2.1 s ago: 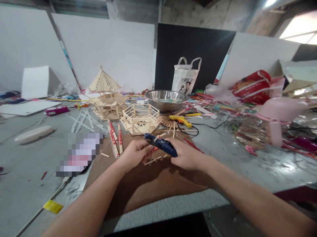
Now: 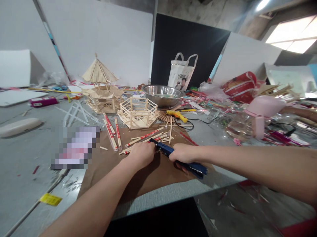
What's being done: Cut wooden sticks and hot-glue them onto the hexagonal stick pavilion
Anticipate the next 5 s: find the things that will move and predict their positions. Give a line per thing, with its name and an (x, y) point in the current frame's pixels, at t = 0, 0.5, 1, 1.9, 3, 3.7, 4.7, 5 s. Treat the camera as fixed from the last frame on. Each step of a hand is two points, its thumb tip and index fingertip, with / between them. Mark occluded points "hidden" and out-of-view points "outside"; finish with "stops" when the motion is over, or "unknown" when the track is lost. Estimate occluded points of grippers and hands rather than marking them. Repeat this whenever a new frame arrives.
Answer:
blue-handled cutters: (176, 157) (175, 157) (176, 157) (180, 135) (192, 131) stops
left hand: (153, 148)/(151, 151) (152, 148)/(151, 151) (153, 148)/(151, 151) (149, 137)/(144, 142) (159, 136)/(158, 133) (155, 132)/(154, 137) (162, 141)/(158, 136) (159, 136)/(157, 139)
right hand: (173, 162)/(177, 164) (173, 161)/(177, 164) (174, 162)/(177, 165) (181, 143)/(179, 129) (161, 150)/(155, 133) (160, 151)/(153, 136) (163, 150)/(155, 136) (161, 151)/(153, 138)

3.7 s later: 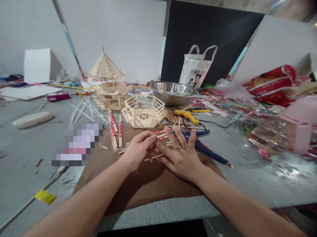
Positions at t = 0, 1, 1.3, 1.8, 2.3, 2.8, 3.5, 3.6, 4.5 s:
long wooden stick: hidden hidden hidden hidden hidden (152, 137) (160, 132) (159, 133) (149, 118)
chopsticks in red wrapper: (146, 142) (146, 142) (146, 142) (146, 142) (146, 142) (152, 141) (160, 136) (158, 136) (150, 140)
left hand: (157, 136)/(156, 142) (164, 148)/(161, 141) (162, 141)/(159, 143) (146, 133)/(144, 136) (141, 142)/(141, 143) (139, 143)/(137, 144) (149, 139)/(147, 141) (147, 137)/(146, 138) (134, 117)/(133, 118)
right hand: (163, 158)/(155, 140) (166, 156)/(158, 140) (163, 158)/(155, 142) (179, 135)/(181, 139) (163, 137)/(161, 136) (170, 134)/(167, 135) (175, 125)/(173, 127) (174, 127)/(172, 128) (167, 119)/(165, 118)

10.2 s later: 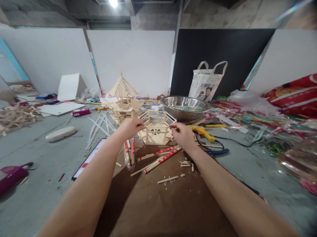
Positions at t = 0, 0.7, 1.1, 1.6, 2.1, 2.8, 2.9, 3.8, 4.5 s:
blue-handled cutters: (213, 154) (213, 154) (214, 164) (211, 148) (184, 158) (183, 164) (183, 164) (182, 162) (185, 165)
long wooden stick: (157, 126) (162, 118) (148, 135) (149, 138) (171, 138) (179, 144) (179, 144) (179, 143) (184, 148)
left hand: (145, 127)/(144, 129) (154, 123)/(151, 125) (161, 147)/(158, 150) (160, 146)/(157, 151) (166, 153)/(164, 156) (171, 158)/(169, 163) (172, 158)/(169, 163) (169, 158)/(168, 159) (173, 160)/(168, 170)
right hand: (173, 129)/(168, 127) (200, 145)/(197, 141) (216, 181)/(210, 151) (212, 158)/(205, 141) (190, 169)/(180, 148) (187, 173)/(179, 153) (187, 173)/(179, 153) (185, 171)/(182, 158) (188, 174)/(181, 157)

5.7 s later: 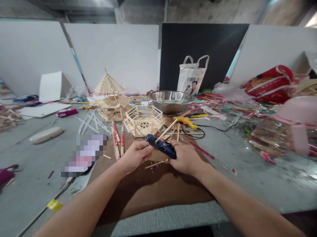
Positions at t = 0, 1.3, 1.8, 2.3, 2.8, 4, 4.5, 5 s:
blue-handled cutters: (167, 149) (191, 134) (194, 142) (197, 136) stops
long wooden stick: (164, 133) (154, 172) (150, 142) (148, 119) (145, 120) stops
left hand: (154, 147)/(153, 155) (149, 172)/(148, 172) (140, 126)/(137, 129) (143, 118)/(142, 120) (138, 114)/(138, 117) (134, 120)/(134, 121) stops
right hand: (172, 156)/(168, 147) (184, 138)/(193, 134) (182, 135)/(189, 130) (153, 119)/(151, 119) (153, 119)/(152, 120) (154, 119)/(152, 120) (156, 117)/(155, 117) (154, 120)/(153, 120)

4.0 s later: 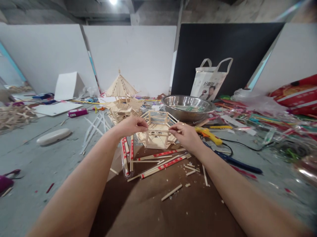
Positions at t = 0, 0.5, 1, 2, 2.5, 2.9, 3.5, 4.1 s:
blue-handled cutters: (227, 159) (227, 159) (227, 159) (227, 159) (227, 159) (227, 159) (225, 170) (215, 153)
long wooden stick: (158, 130) (159, 129) (158, 130) (158, 131) (158, 130) (171, 125) (177, 156) (171, 157)
left hand: (147, 130)/(146, 130) (146, 130)/(145, 130) (147, 130)/(146, 130) (146, 128)/(145, 130) (147, 128)/(145, 130) (169, 126)/(169, 128) (176, 162)/(173, 165) (173, 166)/(174, 165)
right hand: (171, 131)/(169, 131) (175, 129)/(172, 128) (171, 132)/(170, 132) (171, 132)/(169, 132) (171, 132)/(169, 132) (176, 127)/(173, 127) (220, 173)/(226, 157) (216, 163)/(212, 144)

